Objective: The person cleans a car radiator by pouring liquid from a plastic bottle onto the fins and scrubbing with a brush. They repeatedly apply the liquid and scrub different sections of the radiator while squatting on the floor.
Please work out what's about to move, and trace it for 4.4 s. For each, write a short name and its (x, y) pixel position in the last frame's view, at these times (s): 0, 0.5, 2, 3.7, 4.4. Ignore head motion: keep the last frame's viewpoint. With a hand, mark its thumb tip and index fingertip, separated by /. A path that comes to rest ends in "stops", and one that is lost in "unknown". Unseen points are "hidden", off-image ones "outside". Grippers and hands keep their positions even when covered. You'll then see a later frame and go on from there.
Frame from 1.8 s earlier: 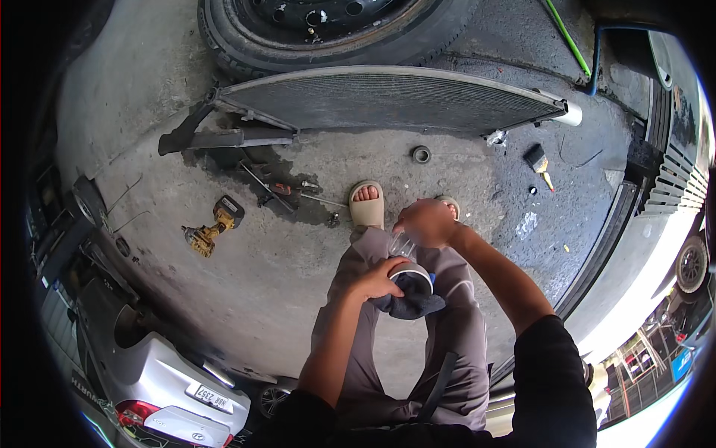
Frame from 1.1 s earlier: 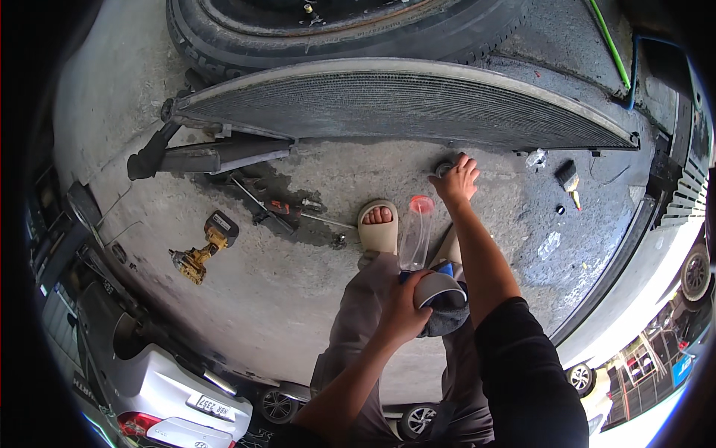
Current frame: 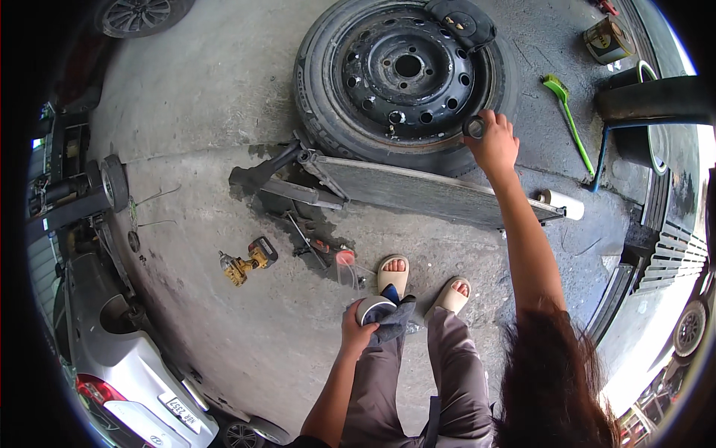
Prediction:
clear bottle with blue cap and pink liquid: (348, 274) (375, 301) (435, 248) hidden (465, 257)
white bowl with gray cloth and blue item: (383, 316) (403, 338) (423, 298) (441, 265) (437, 274)
white plastic bottle: (562, 205) (562, 205) (562, 205) (539, 235) (534, 238)
left hand: (375, 325)/(364, 301) (399, 347)/(393, 324) (415, 301)/(418, 274) (459, 286)/(470, 264) (441, 275)/(447, 266)
right hand: (467, 139)/(482, 114) (508, 225)/(523, 214) (547, 244)/(554, 237) (534, 235)/(552, 228) (502, 289)/(517, 276)

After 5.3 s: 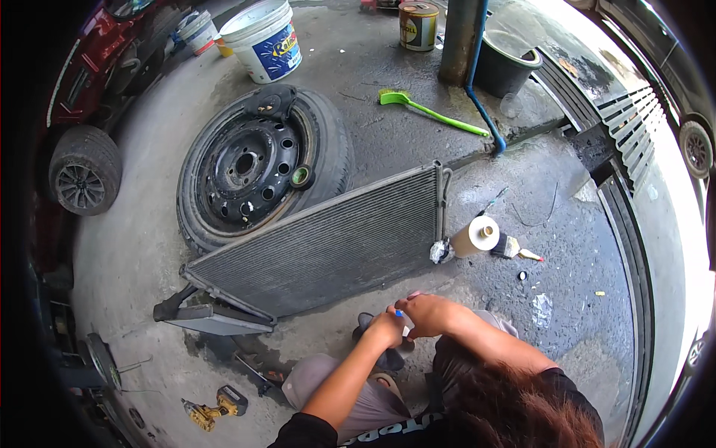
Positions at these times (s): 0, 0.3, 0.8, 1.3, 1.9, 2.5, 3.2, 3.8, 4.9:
clear bottle with blue cap and pink liquid: (407, 305) (412, 307) (417, 303) (417, 304) (429, 313) (443, 323) (210, 402) outside (195, 418)
white bowl with gray cloth and blue item: (381, 345) (367, 329) (382, 350) (384, 355) (401, 324) (399, 371) outside outside outside
left hand: (400, 337)/(404, 320) (401, 341)/(404, 328) (397, 342)/(401, 329) (395, 343)/(400, 331) (437, 328)/(444, 314) (400, 353)/(409, 343) outside/(220, 441) outside outside
right hand: (412, 338)/(398, 309) (352, 379)/(335, 356) (352, 357)/(344, 321) (355, 350)/(357, 313) (390, 312)/(386, 297) (382, 329)/(385, 316) (612, 420)/(610, 418) unknown

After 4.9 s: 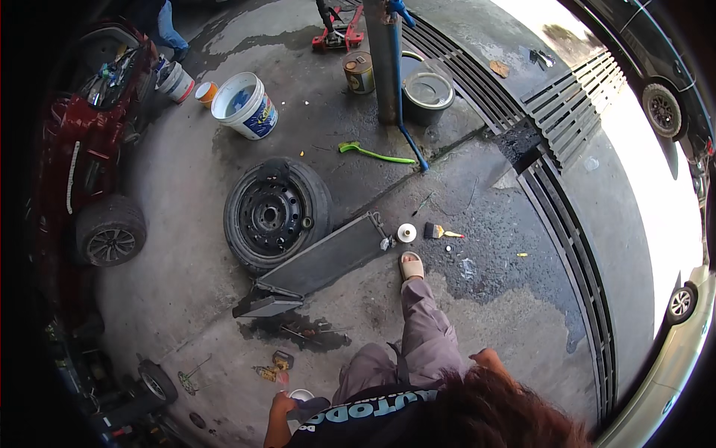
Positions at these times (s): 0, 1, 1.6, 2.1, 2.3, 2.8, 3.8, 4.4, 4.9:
clear bottle with blue cap and pink liquid: (282, 383) (325, 374) (339, 375) (338, 407) (328, 388) (321, 341) (354, 319) (355, 311) (354, 321)
white bowl with gray cloth and blue item: (304, 404) hidden (359, 395) (376, 416) (358, 406) (346, 355) (360, 338) (361, 330) (362, 337)
clear plastic cup: hidden (413, 138) (463, 221) (448, 285) (419, 296) (374, 303) (372, 288) stops
left hand: (310, 428)/(304, 419) (344, 389)/(341, 385) (355, 399)/(351, 392) (367, 423)/(353, 415) (353, 411)/(340, 400) (339, 361)/(331, 348) (353, 335)/(357, 326) (353, 326)/(356, 317) (353, 336)/(355, 325)
right hand: (467, 351)/(479, 347) (410, 141)/(411, 140) (458, 221)/(459, 219) (445, 289)/(445, 287) (421, 302)/(421, 300) (382, 309)/(382, 309) (359, 324)/(347, 318) (362, 318)/(352, 309) (402, 254)/(413, 238)

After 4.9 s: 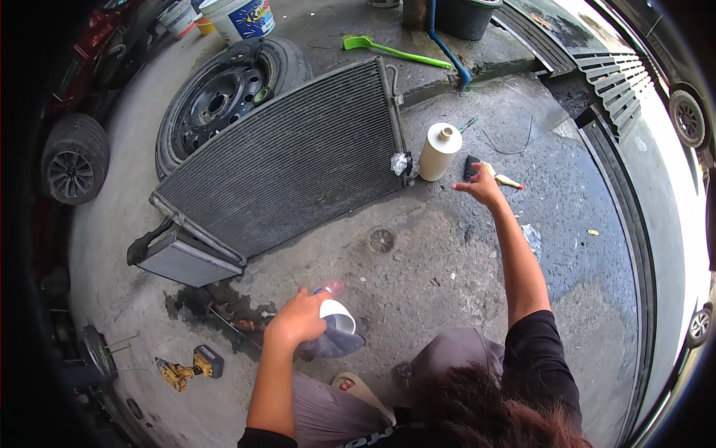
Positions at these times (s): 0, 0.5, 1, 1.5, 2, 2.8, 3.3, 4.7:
white bowl with gray cloth and blue item: (335, 328) (329, 342) (357, 356) (355, 355) (358, 352) (361, 347) (361, 346) (373, 342)
white plastic bottle: (440, 151) (440, 155) (435, 186) (432, 229) (433, 225) (427, 215) (425, 215) (409, 199)
left hand: (315, 320)/(328, 300) (313, 336)/(324, 319) (365, 347)/(375, 336) (363, 343)/(372, 335) (366, 338)/(376, 329) (369, 334)/(378, 326) (369, 333)/(379, 324) (373, 328)/(383, 318)
right hand: (452, 188)/(473, 168) (440, 162)/(462, 139) (445, 204)/(455, 169) (435, 243)/(422, 214) (433, 237)/(414, 215) (421, 230)/(404, 216) (418, 230)/(406, 218) (396, 226)/(394, 222)

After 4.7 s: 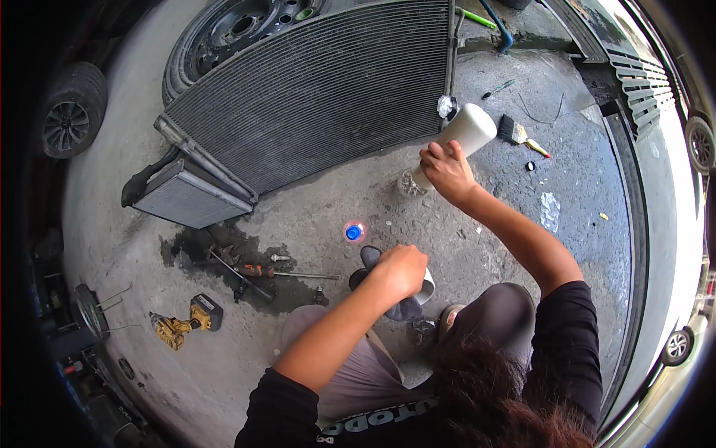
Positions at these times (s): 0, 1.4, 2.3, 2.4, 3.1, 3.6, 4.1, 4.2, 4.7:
white bowl with gray cloth and blue item: (405, 291) (384, 305) (426, 273) (430, 262) (401, 256) (408, 259) stops
white plastic bottle: (456, 142) (497, 126) stops
yellow-handled paintbrush: (520, 136) (519, 138) (563, 196) (542, 226) (409, 189) (383, 188) stops
left hand: (406, 276)/(415, 266) (375, 295)/(386, 273) (411, 275)/(415, 251) (410, 262)/(414, 240) (428, 257)/(418, 247) (443, 286)/(441, 270) (449, 290)/(448, 277) (448, 289)/(448, 278) (438, 288)/(440, 284)
right hand: (435, 170)/(433, 166) (531, 154)/(534, 140) (567, 214)/(573, 214) (560, 246)/(562, 238) (455, 183)/(454, 183) (425, 156)/(423, 149) (421, 157)/(417, 149) (421, 157)/(417, 149) (435, 160)/(435, 150)

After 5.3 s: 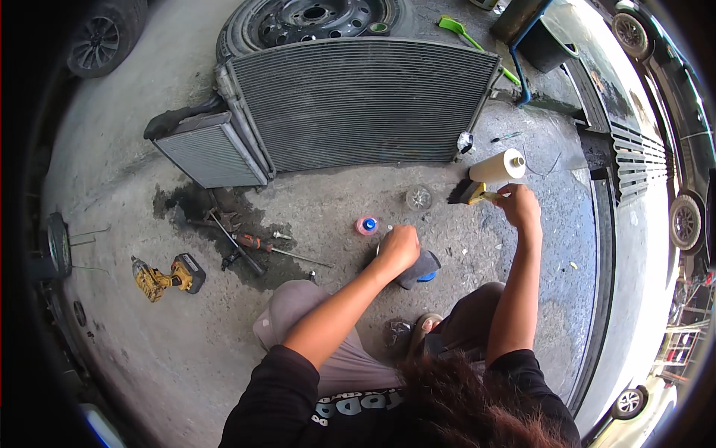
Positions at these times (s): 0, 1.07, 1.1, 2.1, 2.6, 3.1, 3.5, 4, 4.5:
clear plastic cup: (418, 198) (414, 197) (414, 196) (420, 76) (418, 61) (420, 64) (425, 76) (457, 70) (362, 137)
yellow-handled paintbrush: (475, 194) (466, 150) (467, 149) (468, 95) (415, 104) (434, 95) (426, 102) (438, 116) (466, 83)
left hand: (412, 242)/(411, 244) (401, 199)/(401, 199) (401, 197)/(400, 197) (415, 58)/(412, 55) (417, 44)/(415, 43) (419, 44)/(418, 44) (422, 55)/(420, 56) (449, 52)/(448, 54) (344, 126)/(344, 123)
right hand: (496, 202)/(502, 194) (484, 172)/(488, 171) (485, 170)/(488, 170) (477, 129)/(469, 130) (434, 133)/(428, 135) (452, 126)/(446, 127) (437, 134)/(434, 136) (448, 147)/(445, 153) (466, 118)/(462, 127)

